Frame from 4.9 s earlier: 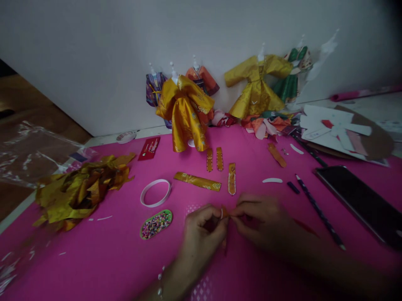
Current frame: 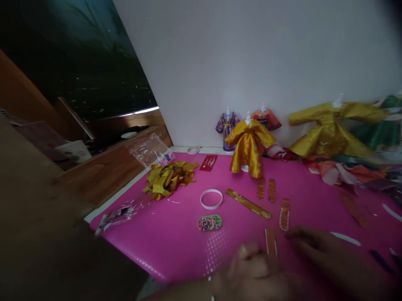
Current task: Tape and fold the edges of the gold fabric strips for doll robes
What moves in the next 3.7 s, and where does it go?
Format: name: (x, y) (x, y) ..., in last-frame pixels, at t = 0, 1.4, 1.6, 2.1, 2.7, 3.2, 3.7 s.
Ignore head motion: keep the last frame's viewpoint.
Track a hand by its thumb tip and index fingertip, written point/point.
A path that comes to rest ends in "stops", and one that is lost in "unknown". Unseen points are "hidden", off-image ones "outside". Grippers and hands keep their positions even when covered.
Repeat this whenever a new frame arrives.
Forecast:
gold fabric strip with taped edges: (271, 245) (271, 245) (271, 245) (271, 245) (276, 248) (296, 231) (284, 229)
left hand: outside (155, 196)/(152, 198) (185, 210)/(185, 213) (259, 233)/(258, 233) (266, 230)/(263, 235) (292, 228)/(275, 233) (282, 229)/(269, 235)

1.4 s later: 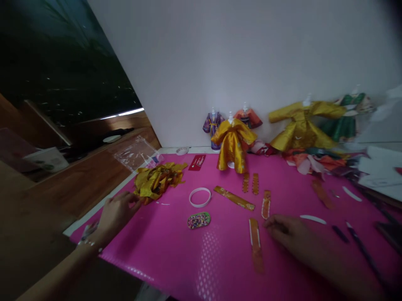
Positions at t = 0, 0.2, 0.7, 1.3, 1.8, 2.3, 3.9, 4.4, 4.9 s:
gold fabric strip with taped edges: (256, 244) (256, 244) (256, 244) (258, 237) (272, 218) (263, 218) (263, 227) (263, 223) (262, 220)
left hand: (143, 200)/(139, 203) (173, 211)/(173, 214) (244, 225)/(243, 225) (250, 222)/(248, 227) (269, 217)/(257, 223) (261, 218)/(252, 226) (266, 231)/(260, 237) (271, 240)/(269, 240) (273, 237)/(267, 238)

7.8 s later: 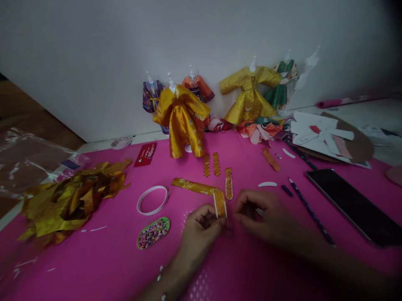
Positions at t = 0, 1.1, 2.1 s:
right hand: (236, 218)/(237, 221) (235, 218)/(229, 223) (238, 218)/(236, 222)

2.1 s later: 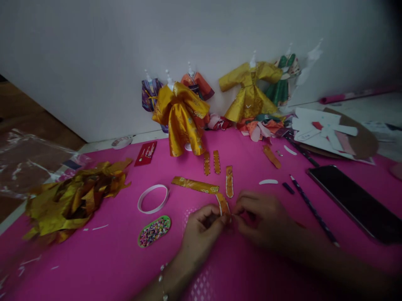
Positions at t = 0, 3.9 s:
gold fabric strip with taped edges: (224, 209) (226, 231)
left hand: (230, 218)/(227, 225) (217, 214)/(219, 220)

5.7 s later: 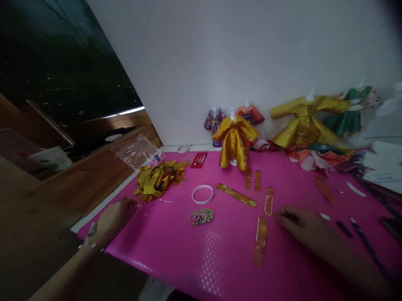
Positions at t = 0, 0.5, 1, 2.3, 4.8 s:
gold fabric strip with taped edges: (261, 242) (261, 242) (260, 239) (260, 230) (260, 219)
right hand: (277, 215)/(276, 223) (276, 215)/(276, 221) (273, 255)/(265, 257) (264, 244)/(259, 249) unknown

